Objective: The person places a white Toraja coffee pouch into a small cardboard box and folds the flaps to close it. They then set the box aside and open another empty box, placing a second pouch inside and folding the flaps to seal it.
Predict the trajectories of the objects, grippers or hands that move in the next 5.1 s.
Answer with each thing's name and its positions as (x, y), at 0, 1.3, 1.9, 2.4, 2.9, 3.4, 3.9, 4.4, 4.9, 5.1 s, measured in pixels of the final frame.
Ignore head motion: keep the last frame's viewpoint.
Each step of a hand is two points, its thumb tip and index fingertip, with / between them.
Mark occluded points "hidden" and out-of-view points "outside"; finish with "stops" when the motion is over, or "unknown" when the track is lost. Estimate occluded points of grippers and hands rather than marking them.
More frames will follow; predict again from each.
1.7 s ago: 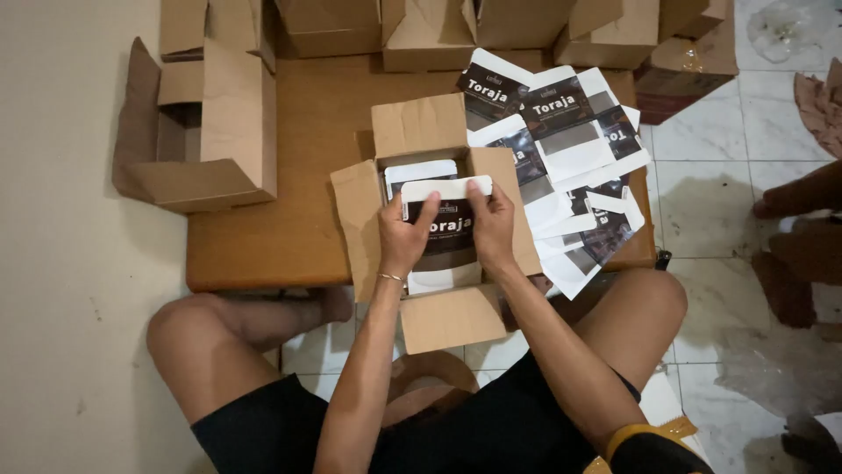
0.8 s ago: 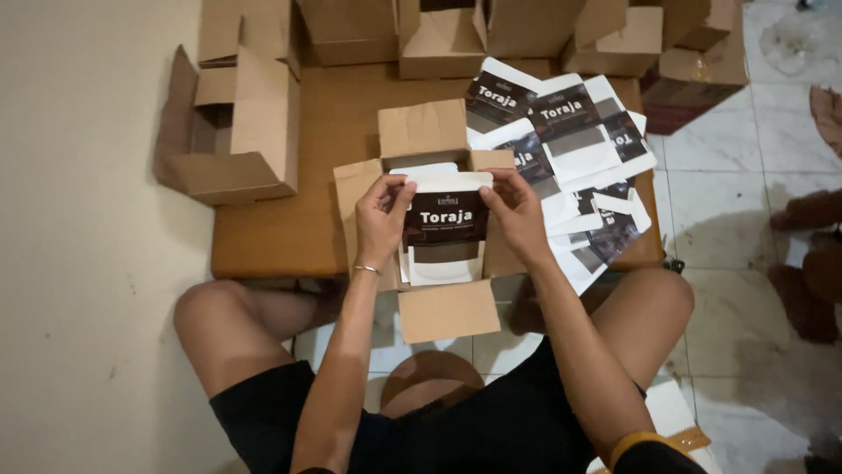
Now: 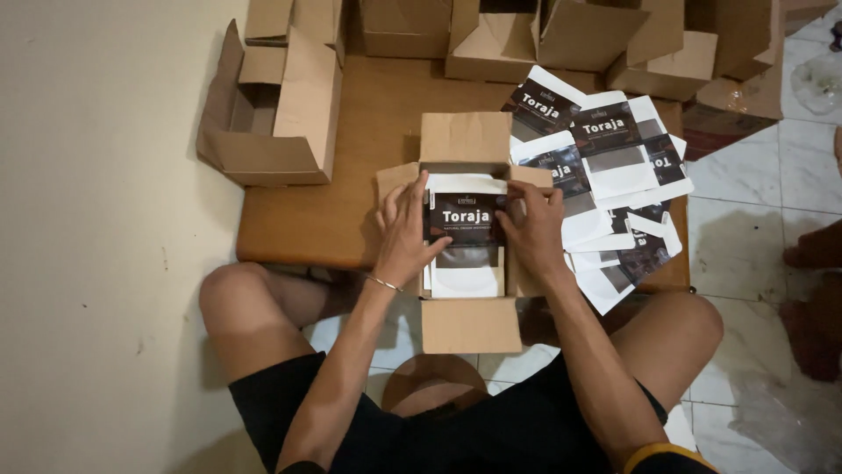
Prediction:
small brown cardboard box: (466, 233) (466, 233) (466, 233) (466, 233) (466, 233) (465, 237) (465, 243) (472, 241) (483, 245) (484, 243)
left hand: (451, 241)/(425, 170) (451, 246)/(436, 210) (451, 244)/(436, 210) (451, 243)/(437, 207) (452, 247)/(438, 212) (457, 245)/(437, 206) (438, 241)/(424, 189) (428, 265)/(433, 213) (420, 269)/(446, 217) (428, 270)/(448, 220)
right hand: (497, 217)/(508, 187) (489, 229)/(484, 216) (486, 235)/(482, 216) (483, 245)/(483, 210) (524, 244)/(535, 198) (529, 244)/(553, 193) (546, 247)/(560, 200) (508, 353)/(521, 257) (533, 339)/(521, 277) (513, 339)/(524, 271)

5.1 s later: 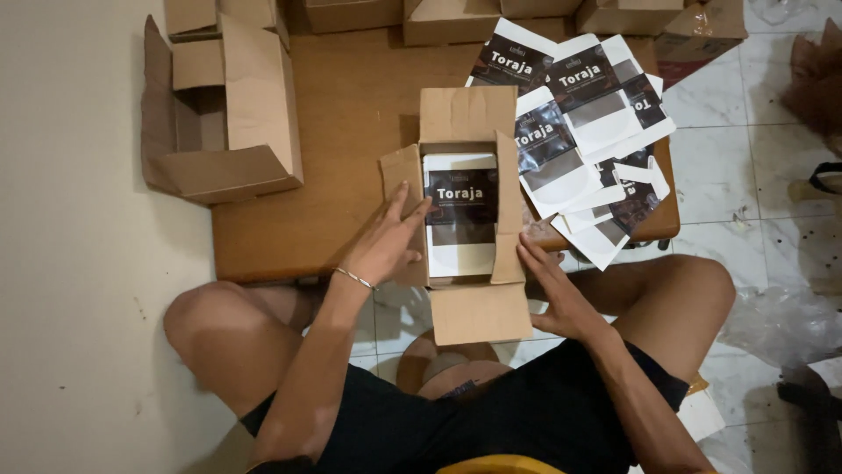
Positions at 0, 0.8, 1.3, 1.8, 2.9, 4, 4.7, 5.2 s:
small brown cardboard box: (467, 216) (468, 213) (465, 213) (465, 215) (465, 216) (464, 213) (464, 201) (464, 191)
left hand: (416, 259)/(430, 202) (447, 220)/(436, 180) (475, 263)/(475, 217) (453, 227)/(465, 217) (454, 252)/(462, 235) (455, 252)/(457, 246) (473, 250)/(469, 227) unknown
right hand: (513, 315)/(516, 246) (505, 311)/(508, 244) (504, 301)/(506, 247) (511, 284)/(505, 248) (509, 270)/(511, 248) (514, 266)/(515, 239) (493, 293)/(495, 241) (495, 276)/(494, 230)

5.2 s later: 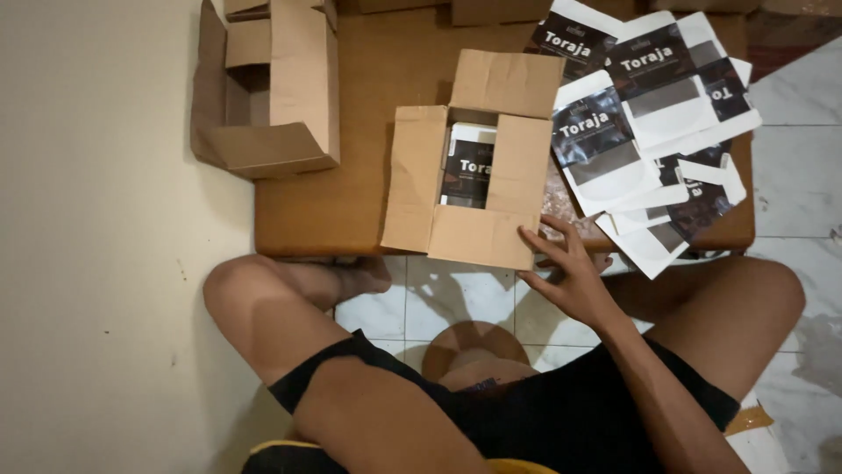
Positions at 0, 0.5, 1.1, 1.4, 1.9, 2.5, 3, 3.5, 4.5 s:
small brown cardboard box: (491, 188) (487, 202) (489, 207) (494, 210) (494, 207) (492, 208) (493, 206) (493, 204) (498, 193)
right hand: (519, 276)/(519, 229) (529, 291)/(528, 237) (542, 280)/(532, 254) (544, 274)/(537, 247) (533, 273)/(530, 229) (533, 272)/(529, 229) (535, 271)/(531, 229) (504, 214)/(538, 150) (526, 164)/(572, 94)

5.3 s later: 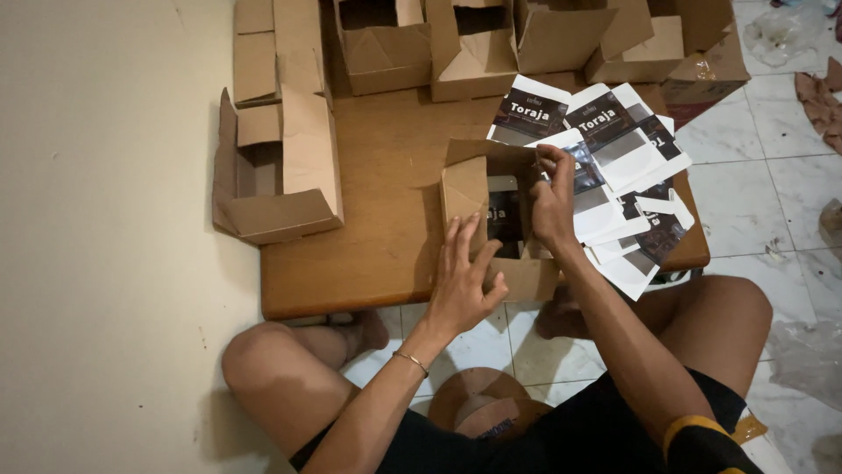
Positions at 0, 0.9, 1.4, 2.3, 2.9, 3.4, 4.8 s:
left hand: (503, 278)/(502, 245) (495, 284)/(484, 261) (493, 285)/(482, 261) (498, 292)/(496, 232) (510, 312)/(497, 232) (514, 284)/(492, 236) (501, 258)/(471, 215)
right hand: (533, 195)/(540, 146) (543, 189)/(542, 146) (546, 180)/(539, 155) (514, 188)/(527, 155) (489, 214)/(496, 181) (489, 198)/(497, 172) (487, 194)/(496, 173)

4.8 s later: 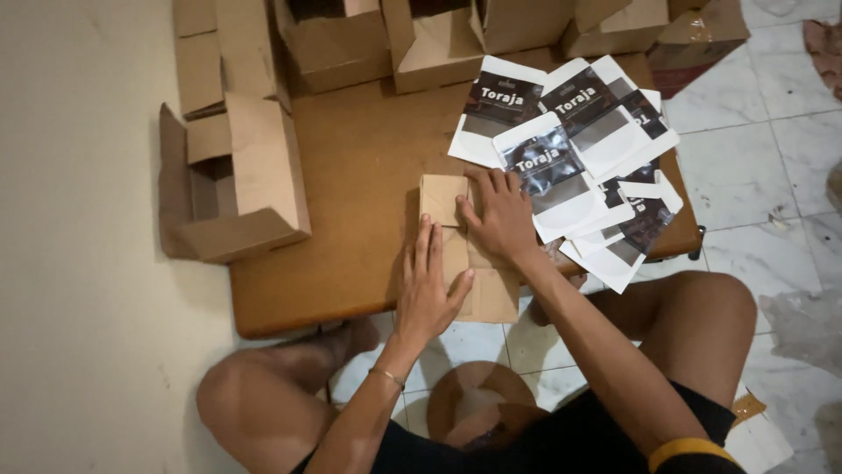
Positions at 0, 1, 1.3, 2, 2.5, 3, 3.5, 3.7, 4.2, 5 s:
small brown cardboard box: (468, 246) (466, 246) (468, 247) (457, 238) (448, 223) (445, 215) (455, 205) (462, 193) (471, 178) (437, 160)
left hand: (472, 271)/(441, 224) (478, 258)/(446, 210) (476, 253)/(446, 206) (453, 232)/(406, 186) (421, 209)/(387, 190) (396, 180)/(373, 180) (404, 180)/(384, 191) (453, 204)/(408, 196) (468, 220)/(430, 204) (448, 184)/(387, 197)
right hand: (458, 200)/(467, 176) (457, 199)/(466, 175) (460, 198)/(469, 171) (474, 239)/(497, 202) (464, 224)/(487, 176) (482, 205)/(493, 165) (486, 203)/(504, 177) (502, 196)/(510, 169) (511, 211)/(523, 166) (488, 214)/(505, 178)

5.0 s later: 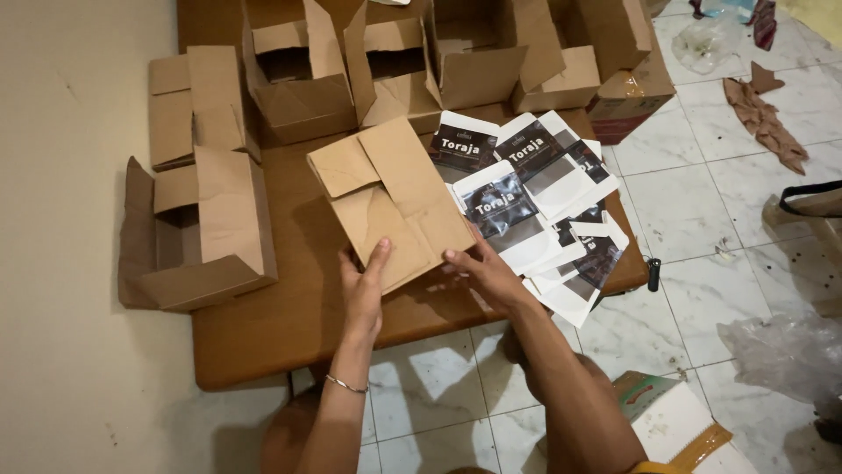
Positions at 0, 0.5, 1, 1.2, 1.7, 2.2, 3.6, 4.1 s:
small brown cardboard box: (392, 205) (394, 186) (396, 221) (389, 234) (404, 233) (407, 229) (416, 223) (406, 229)
left hand: (399, 229)/(345, 244) (415, 249)/(386, 244) (339, 242)/(329, 234) (306, 237)/(309, 228) (344, 267)/(348, 241) (322, 271)/(365, 235) (409, 255)/(364, 247) (393, 265)/(352, 254)
right hand: (445, 255)/(461, 219) (465, 243)/(468, 208) (459, 256)/(468, 210) (468, 251)/(468, 211) (489, 237)/(470, 234) (497, 222)/(462, 229) (452, 235)/(456, 227) (437, 236)/(443, 227)

